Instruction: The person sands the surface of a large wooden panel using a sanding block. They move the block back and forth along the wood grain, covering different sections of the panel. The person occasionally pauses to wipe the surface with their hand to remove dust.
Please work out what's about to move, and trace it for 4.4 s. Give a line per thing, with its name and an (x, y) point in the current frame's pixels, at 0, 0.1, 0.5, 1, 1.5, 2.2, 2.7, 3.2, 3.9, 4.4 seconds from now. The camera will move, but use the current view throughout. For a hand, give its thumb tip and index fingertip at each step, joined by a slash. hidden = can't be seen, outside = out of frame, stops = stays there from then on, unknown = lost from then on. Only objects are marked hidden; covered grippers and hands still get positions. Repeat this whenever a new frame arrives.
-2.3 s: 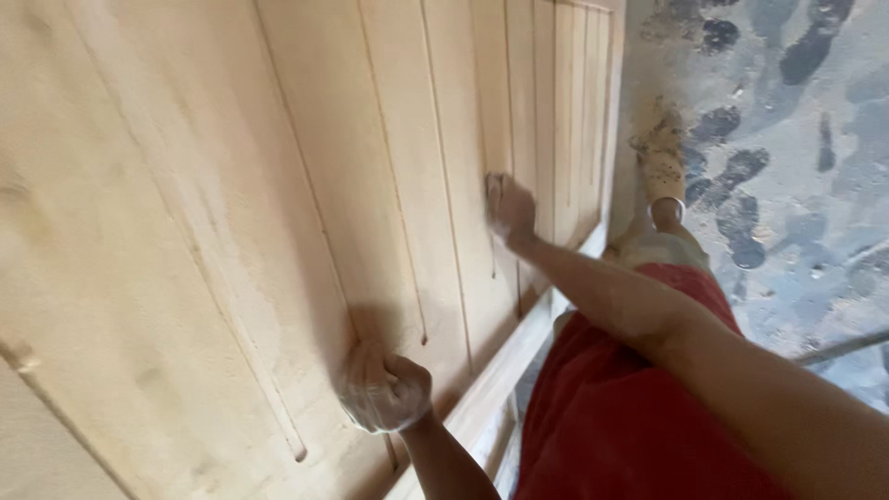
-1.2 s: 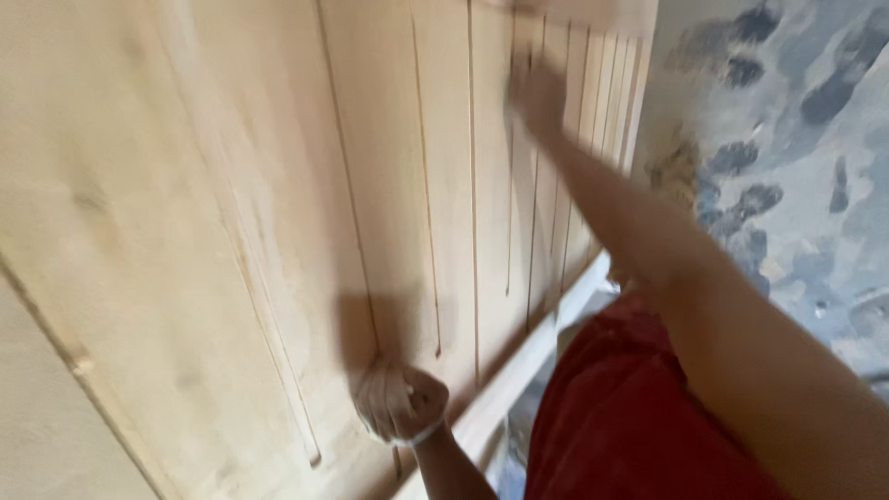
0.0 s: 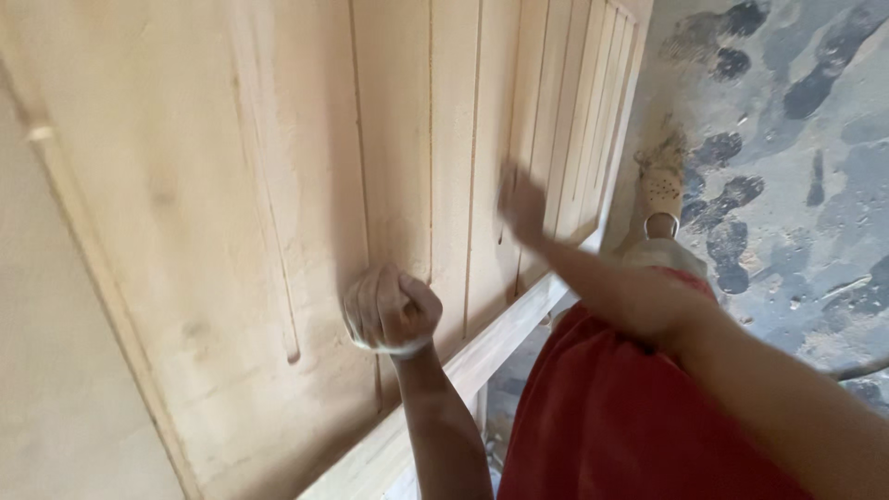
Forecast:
small folded sandpaper piece: (506, 176) (504, 217) (498, 238) (504, 210) (508, 171) (515, 34) outside outside (507, 159) (574, 197)
left hand: (387, 267)/(388, 260) (392, 267)/(391, 262) (493, 298)/(479, 278) (522, 335)/(507, 309) (531, 323)/(517, 297) (534, 236)/(512, 211) (527, 230)/(507, 214) (530, 229)/(510, 215) (508, 249)/(505, 210) (524, 235)/(517, 221)
right hand: (507, 169)/(505, 174) (505, 202)/(503, 198) (500, 227)/(502, 223) (507, 202)/(504, 206) (508, 163)/(506, 163) (514, 39)/(513, 48) outside/(517, 6) outside/(515, 1) (507, 157)/(506, 162) (576, 188)/(567, 206)

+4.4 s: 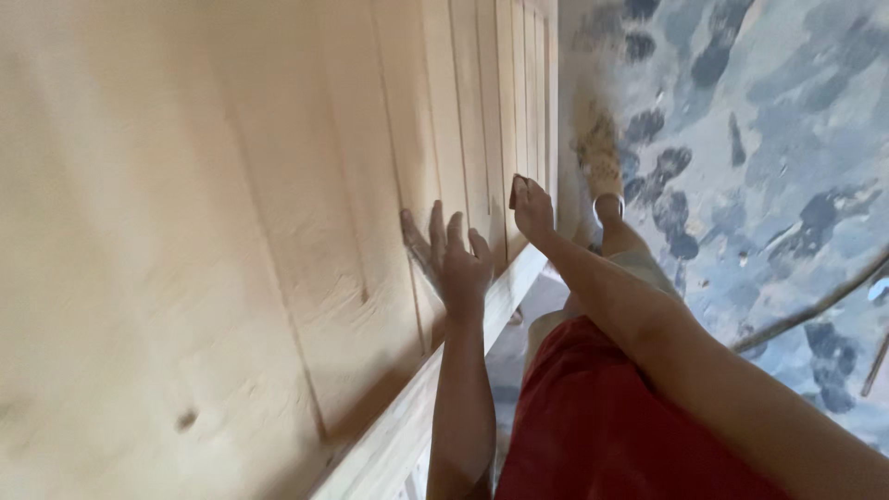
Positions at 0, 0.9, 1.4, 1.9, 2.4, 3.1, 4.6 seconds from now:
small folded sandpaper piece: (518, 190) (493, 182) (492, 212) (487, 155) (484, 70) hidden hidden
left hand: (468, 233)/(459, 219) (510, 214)/(502, 194) (499, 204)/(480, 187) (515, 204)/(494, 182) (519, 205)/(495, 185) (518, 200)/(494, 184) (541, 307)/(519, 285)
right hand: (518, 180)/(514, 201) (491, 176)/(490, 182) (489, 201)/(489, 201) (488, 163)/(488, 156) (487, 63)/(484, 47) unknown

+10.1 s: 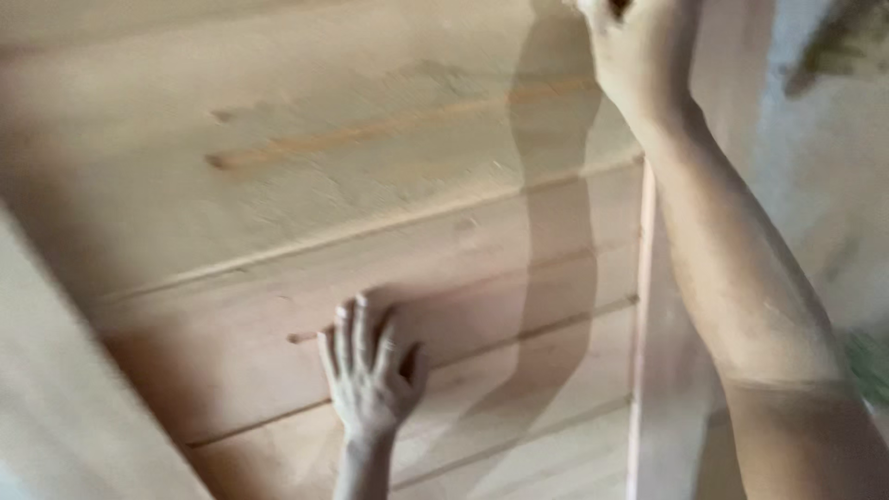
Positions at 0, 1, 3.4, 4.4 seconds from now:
small folded sandpaper piece: (615, 8) (653, 175) hidden (634, 453)
left hand: (417, 343)/(391, 308) (414, 344)/(388, 309) (410, 347)/(388, 314) (398, 357)/(357, 321)
right hand: (617, 15)/(618, 35) (646, 161)/(653, 178) unknown

